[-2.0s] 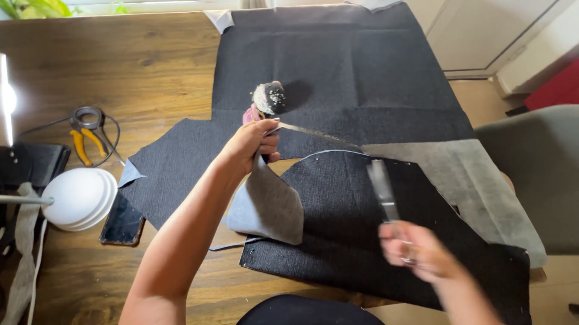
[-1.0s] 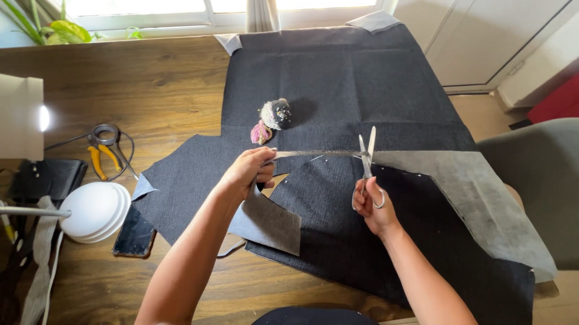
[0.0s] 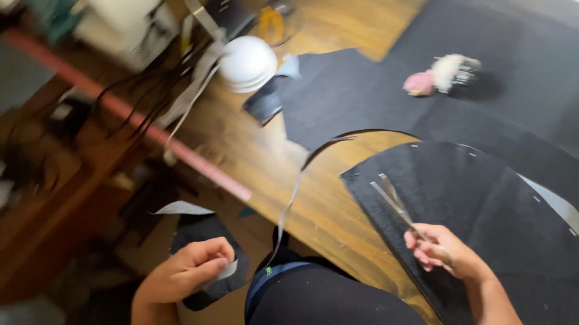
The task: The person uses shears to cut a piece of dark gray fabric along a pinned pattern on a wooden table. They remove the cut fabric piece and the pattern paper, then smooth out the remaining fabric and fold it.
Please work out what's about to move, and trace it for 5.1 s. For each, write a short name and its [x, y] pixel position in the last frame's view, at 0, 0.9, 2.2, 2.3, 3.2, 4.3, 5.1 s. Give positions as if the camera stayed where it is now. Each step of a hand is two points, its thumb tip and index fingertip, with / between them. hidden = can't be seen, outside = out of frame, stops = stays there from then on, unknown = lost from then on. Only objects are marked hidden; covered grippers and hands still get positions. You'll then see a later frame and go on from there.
metal shears: [409, 224] [380, 204] [322, 151] [325, 153] [390, 172] [345, 121] [347, 114]
small dark gray fabric scrap: [201, 239] [268, 207] [279, 219] [280, 220] [252, 183] [285, 174] [274, 175]
left hand: [228, 260]/[225, 271] [309, 158]/[302, 159] [298, 162]/[302, 163] [299, 161]/[302, 162] [327, 137]/[325, 135] [327, 123]/[324, 118] [312, 128]/[303, 120]
right hand: [421, 247]/[411, 247] [404, 220]/[396, 231] [342, 173]/[352, 175] [345, 176]/[353, 174] [399, 203]/[404, 200] [361, 159]/[362, 129] [354, 155]/[365, 134]

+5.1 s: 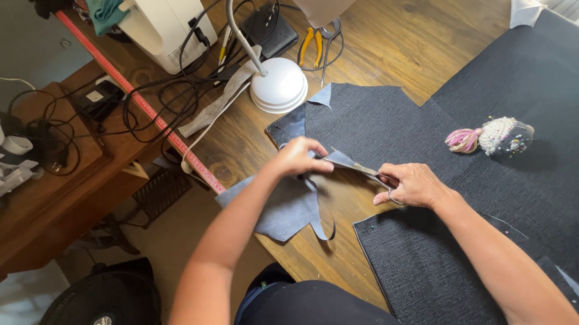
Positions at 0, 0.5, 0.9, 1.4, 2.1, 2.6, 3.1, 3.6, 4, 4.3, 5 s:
metal shears: [371, 174] [367, 174] [371, 176] [407, 212] [431, 271] [422, 289] [373, 264] [373, 264] [398, 289] [352, 297] [263, 273]
small dark gray fabric scrap: [282, 209] [288, 213] [288, 213] [275, 200] [296, 200] [444, 156] [333, 202] [324, 212] [327, 212] [321, 204] [316, 195]
thin dark fabric strip: hidden hidden hidden hidden [317, 241] [347, 233] [289, 204] [274, 230] [296, 252] [274, 240] [265, 221]
left hand: [331, 169]/[324, 156] [339, 164]/[339, 157] [336, 168]/[335, 164] [364, 158]/[351, 142] [348, 114]/[311, 116] [318, 114]/[290, 132] [268, 195]/[271, 191] [262, 200]/[271, 199] [282, 270]/[275, 260] [264, 251]/[258, 248] [265, 237]/[263, 245]
right hand: [371, 204]/[387, 183] [375, 202]/[391, 183] [377, 203]/[391, 188] [400, 231]/[410, 227] [407, 298]/[428, 296] [419, 314]/[432, 308] [309, 243]/[328, 233] [388, 271]/[394, 274] [411, 306]/[424, 306] outside/[392, 307] [306, 283]/[307, 275]

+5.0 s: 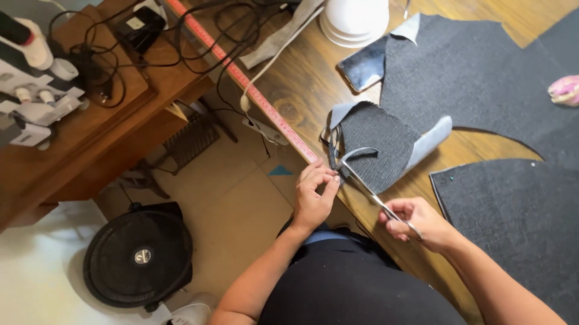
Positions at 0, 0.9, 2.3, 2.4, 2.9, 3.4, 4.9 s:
metal shears: [380, 204] [382, 202] [388, 200] [384, 188] [374, 178] [578, 219] [569, 219]
small dark gray fabric scrap: [380, 144] [378, 141] [463, 165] stops
thin dark fabric strip: [339, 162] [333, 161] [340, 130] [340, 130] [318, 132] [307, 142] hidden
left hand: [338, 180]/[335, 187] [320, 163]/[318, 164] [341, 132]/[339, 136] [342, 134]/[338, 139] [319, 130]/[318, 126] [302, 138]/[307, 137] [362, 143]/[383, 128]
right hand: [382, 228]/[381, 220] [381, 239]/[387, 224] [378, 226]/[376, 235] [372, 206]/[368, 217] [352, 197]/[364, 197] [545, 229]/[567, 231] [388, 201]/[396, 202]

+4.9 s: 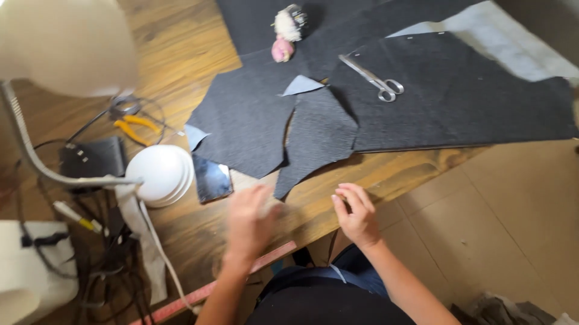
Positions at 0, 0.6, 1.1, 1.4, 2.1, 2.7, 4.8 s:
metal shears: [373, 79] [373, 79] [373, 79] [373, 79] [373, 79] hidden outside
small dark gray fabric scrap: [317, 131] [339, 146] [340, 128] [276, 95] [188, 91] stops
round pincushion with pink tassel: [289, 29] [289, 29] [289, 29] [289, 29] [271, 24] [184, 53] [201, 52]
pinned dark gray fabric pattern piece: [443, 97] [443, 97] [443, 97] [443, 97] [443, 97] [443, 97] outside
left hand: [279, 207]/[272, 187] [314, 175]/[332, 160] [316, 166]/[326, 156] [263, 131]/[271, 131] [297, 110]/[262, 94] [285, 111]/[265, 95] outside
right hand: [335, 198]/[336, 192] [391, 150]/[362, 147] [365, 101]/[359, 95] [302, 46]/[293, 46] [270, 31]/[262, 1] [194, 56]/[176, 19] outside

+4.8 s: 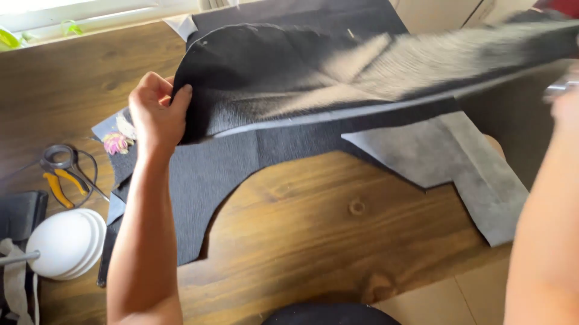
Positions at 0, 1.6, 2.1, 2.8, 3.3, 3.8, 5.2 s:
metal shears: [561, 88] hidden hidden [441, 134] [456, 135] [374, 198] hidden
pinned dark gray fabric pattern piece: [353, 77] [324, 163] [324, 163] [322, 174] [322, 171] [315, 174] [273, 165]
large dark gray fabric sheet: [280, 140] [328, 89] [309, 95] [281, 91] stops
left hand: [186, 88]/[171, 101] [214, 300]/[228, 271] outside/[228, 293] [230, 240]/[203, 248] [223, 238]/[214, 245] [216, 248]/[209, 242] [220, 269]/[215, 247]

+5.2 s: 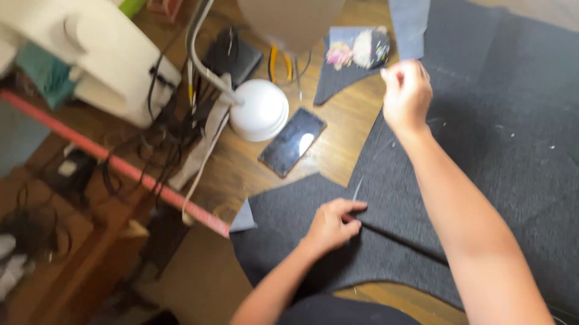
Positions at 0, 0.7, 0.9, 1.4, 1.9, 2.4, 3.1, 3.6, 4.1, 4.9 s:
left hand: [356, 223]/[364, 203] [353, 216]/[363, 209] [353, 216]/[364, 209] [354, 213]/[363, 206] [425, 201]/[401, 161] [427, 202]/[401, 162] [428, 200]/[405, 158] [470, 180]/[453, 143] [454, 175]/[450, 147] [461, 167]/[453, 145]
right hand: [385, 72]/[390, 78] [375, 38]/[371, 41] [353, 39]/[350, 45] [346, 41]/[362, 45] [390, 149]/[393, 143] [420, 75]/[426, 79] [440, 82]/[435, 80] [443, 126]/[445, 124] [379, 40]/[384, 34] [382, 46]/[386, 44]

